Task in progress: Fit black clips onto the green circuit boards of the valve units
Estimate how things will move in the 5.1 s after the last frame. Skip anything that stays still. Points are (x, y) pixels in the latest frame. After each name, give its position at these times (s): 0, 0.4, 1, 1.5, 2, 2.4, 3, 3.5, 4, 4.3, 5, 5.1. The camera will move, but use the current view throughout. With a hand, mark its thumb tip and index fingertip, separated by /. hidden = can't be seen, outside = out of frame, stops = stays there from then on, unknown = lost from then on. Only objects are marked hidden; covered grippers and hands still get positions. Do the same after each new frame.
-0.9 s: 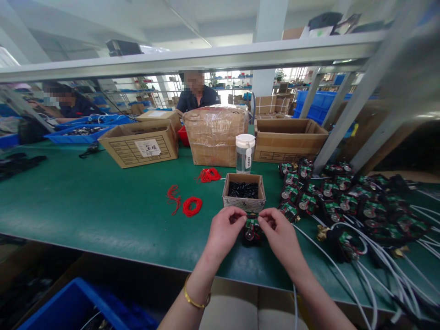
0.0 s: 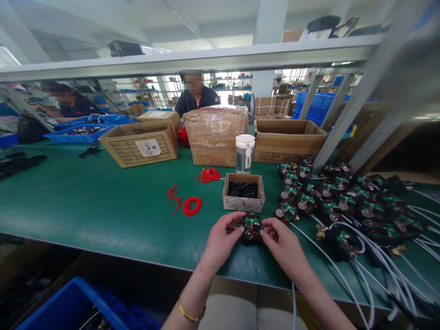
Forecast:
small black clip: hidden hidden hidden hidden hidden (249, 187) (263, 231) (256, 228) stops
left hand: (242, 230)/(245, 215) (244, 239)/(246, 215) (249, 241)/(246, 216) (245, 248)/(245, 216) (245, 247)/(245, 215) (245, 247)/(245, 215) (246, 247)/(245, 215) (253, 240)/(253, 214) (252, 239)/(252, 215) (251, 239)/(252, 215) (250, 235)/(250, 215) (250, 233)/(248, 214)
right hand: (262, 231)/(259, 227) (261, 238)/(258, 230) (258, 238)/(257, 228) (259, 197)/(255, 195) (233, 189)/(237, 185) (251, 189)/(246, 188) (265, 232)/(264, 228) (260, 231)/(258, 228) stops

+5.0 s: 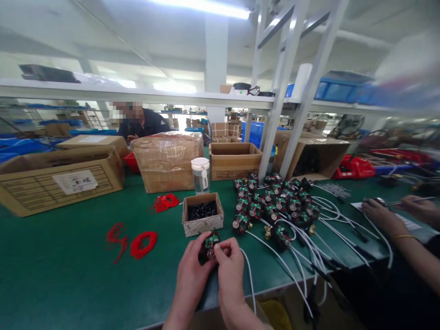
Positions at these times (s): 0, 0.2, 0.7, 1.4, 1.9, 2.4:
black valve unit with green circuit board and white cable: (210, 247) (210, 245) (210, 254) (298, 238) (334, 237) (319, 228)
left hand: (211, 255)/(210, 234) (211, 253)/(208, 235) (210, 256)/(206, 239) (298, 245)/(297, 221) (327, 239)/(331, 226) (319, 230)/(320, 220)
right hand: (217, 244)/(217, 249) (218, 246)/(217, 249) (250, 267)/(239, 259) (339, 253)/(332, 258) (351, 233)/(346, 235) (327, 218)/(327, 220)

